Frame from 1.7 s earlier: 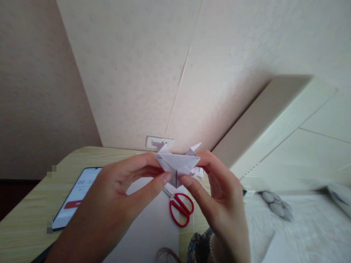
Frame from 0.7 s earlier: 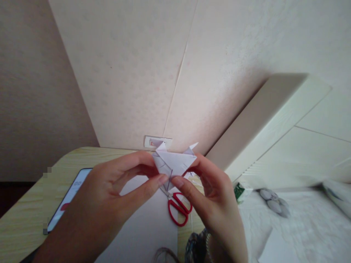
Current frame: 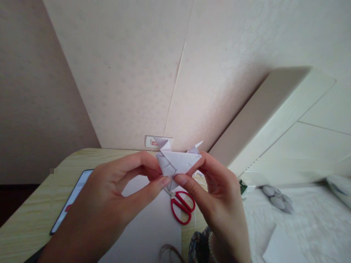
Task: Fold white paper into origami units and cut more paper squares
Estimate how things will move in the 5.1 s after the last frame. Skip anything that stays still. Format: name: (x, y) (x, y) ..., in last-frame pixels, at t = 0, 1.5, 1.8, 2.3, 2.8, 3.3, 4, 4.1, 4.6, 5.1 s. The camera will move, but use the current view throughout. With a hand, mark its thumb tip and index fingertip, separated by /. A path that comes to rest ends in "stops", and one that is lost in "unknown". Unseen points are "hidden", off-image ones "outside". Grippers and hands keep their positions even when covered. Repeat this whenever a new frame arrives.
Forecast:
white origami frog: (177, 164) (173, 173) (173, 173) (173, 174) (174, 174) (173, 172) (173, 166) (173, 166) (176, 163) (175, 161)
left hand: (165, 171)/(168, 174) (162, 172)/(158, 183) (163, 172)/(164, 176) (159, 166)/(159, 177) (158, 164)/(159, 172) (162, 168)/(164, 173) (166, 171)/(169, 173) (167, 171)/(169, 173) (168, 175)/(171, 169) (168, 170)/(168, 172)
right hand: (170, 175)/(178, 181) (177, 172)/(189, 187) (178, 170)/(187, 183) (179, 173)/(189, 186) (180, 172)/(189, 186) (182, 167)/(185, 176) (174, 174)/(180, 178) (172, 176)/(179, 180) (175, 175)/(177, 177) (173, 177)/(178, 182)

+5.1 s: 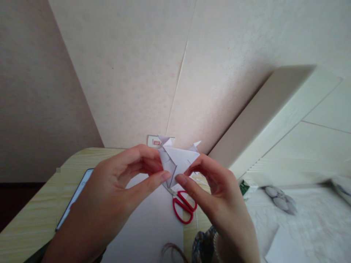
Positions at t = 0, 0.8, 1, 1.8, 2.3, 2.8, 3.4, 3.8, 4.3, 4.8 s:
white origami frog: (177, 161) (176, 162) (177, 161) (179, 159) (178, 166) (175, 165) (171, 171) (160, 170) (173, 155) (176, 160)
left hand: (171, 169)/(171, 171) (172, 171)/(176, 170) (173, 177)/(178, 167) (174, 175)/(178, 172) (167, 177)/(168, 162) (164, 163)/(159, 150) (162, 162)/(157, 160) (170, 162)/(169, 153) (168, 165)/(166, 162) (170, 170)/(172, 163)
right hand: (175, 176)/(181, 181) (175, 176)/(182, 183) (175, 175)/(181, 181) (174, 174)/(182, 183) (184, 169)/(189, 160) (182, 169)/(190, 176) (184, 169)/(188, 167) (171, 183)/(175, 186) (180, 176)/(183, 176) (185, 173)/(188, 165)

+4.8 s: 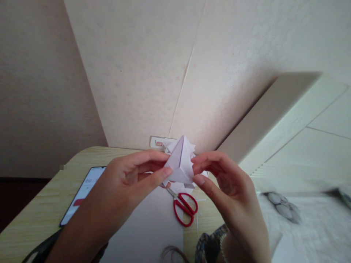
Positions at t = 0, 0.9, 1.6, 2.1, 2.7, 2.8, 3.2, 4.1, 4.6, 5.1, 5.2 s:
white origami frog: (180, 161) (151, 190) (153, 187) (153, 187) (154, 186) (154, 186) (154, 186) (152, 190) stops
left hand: (174, 171)/(177, 164) (148, 192)/(148, 194) (146, 193)/(148, 196) (147, 193)/(146, 199) (145, 193)/(145, 201) (146, 193)/(145, 200) (148, 190)/(146, 199) (147, 191)/(145, 198) (145, 197)/(145, 203) stops
right hand: (189, 174)/(192, 166) (154, 195)/(152, 189) (155, 197)/(154, 196) (155, 196)/(154, 194) (155, 193)/(155, 200) (155, 192)/(155, 199) (155, 191)/(155, 196) (156, 194)/(157, 196) stops

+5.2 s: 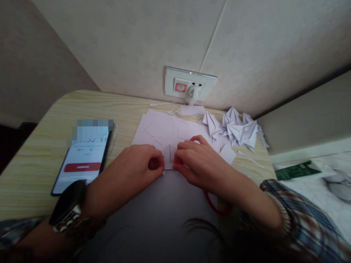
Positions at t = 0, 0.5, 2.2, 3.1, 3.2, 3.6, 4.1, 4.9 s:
white origami frog: (169, 159) (168, 157) (167, 155) (168, 157) (168, 157) (169, 156) (168, 160) (168, 165)
left hand: (160, 166)/(161, 172) (159, 163)/(155, 168) (165, 163)/(164, 154) (162, 164)/(157, 165) (164, 164)/(160, 160) (162, 164)/(159, 160) (163, 173)/(166, 168) (147, 163)/(151, 162)
right hand: (176, 164)/(178, 167) (174, 157)/(176, 160) (172, 162)/(171, 156) (173, 160)/(171, 150) (172, 158)/(170, 151) (179, 162)/(180, 158) (181, 183)/(168, 170) (184, 190)/(171, 191)

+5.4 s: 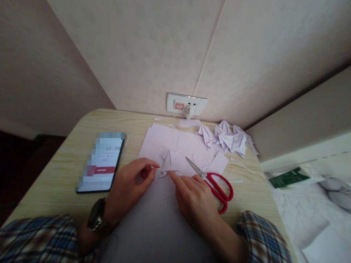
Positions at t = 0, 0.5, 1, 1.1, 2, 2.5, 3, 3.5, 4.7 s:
white origami frog: (169, 164) (169, 163) (187, 151) (207, 142) hidden hidden hidden hidden hidden
red-handled scissors: (212, 183) (212, 183) (212, 183) (212, 183) (212, 183) (222, 196) (266, 230) stops
white paper sheet: (162, 194) (162, 194) (162, 194) (162, 194) (162, 194) (162, 194) (162, 194) (162, 194) (155, 193)
left hand: (154, 169)/(159, 169) (153, 168)/(158, 169) (153, 168)/(156, 169) (154, 168)/(156, 169) (152, 165)/(154, 166) (126, 173)/(125, 161) (142, 168)/(140, 155) (139, 175)/(142, 157) (130, 167)/(127, 167)
right hand: (181, 182)/(168, 175) (181, 179)/(172, 177) (196, 158)/(192, 162) (214, 151)/(209, 153) (210, 158)/(210, 151) (200, 171)/(201, 162) (207, 170)/(201, 158) (195, 183)/(186, 163) (137, 189)/(133, 155)

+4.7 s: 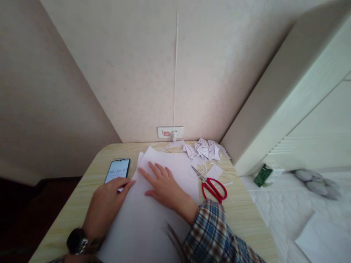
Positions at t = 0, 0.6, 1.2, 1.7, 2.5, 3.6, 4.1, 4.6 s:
white paper sheet: (155, 201) (120, 187) (154, 149) (171, 161) (171, 178) (171, 194) (172, 198) (171, 201)
left hand: (135, 181)/(132, 182) (84, 176)/(91, 176) (119, 142)/(119, 137) (147, 157)/(147, 146) (149, 155)/(151, 150) (167, 171)/(169, 159) (165, 174)/(168, 170) unknown
right hand: (141, 197)/(137, 171) (154, 193)/(149, 169) (185, 145)/(181, 140) (194, 150)/(195, 136) (193, 163)/(183, 155) (176, 161)/(174, 154) stops

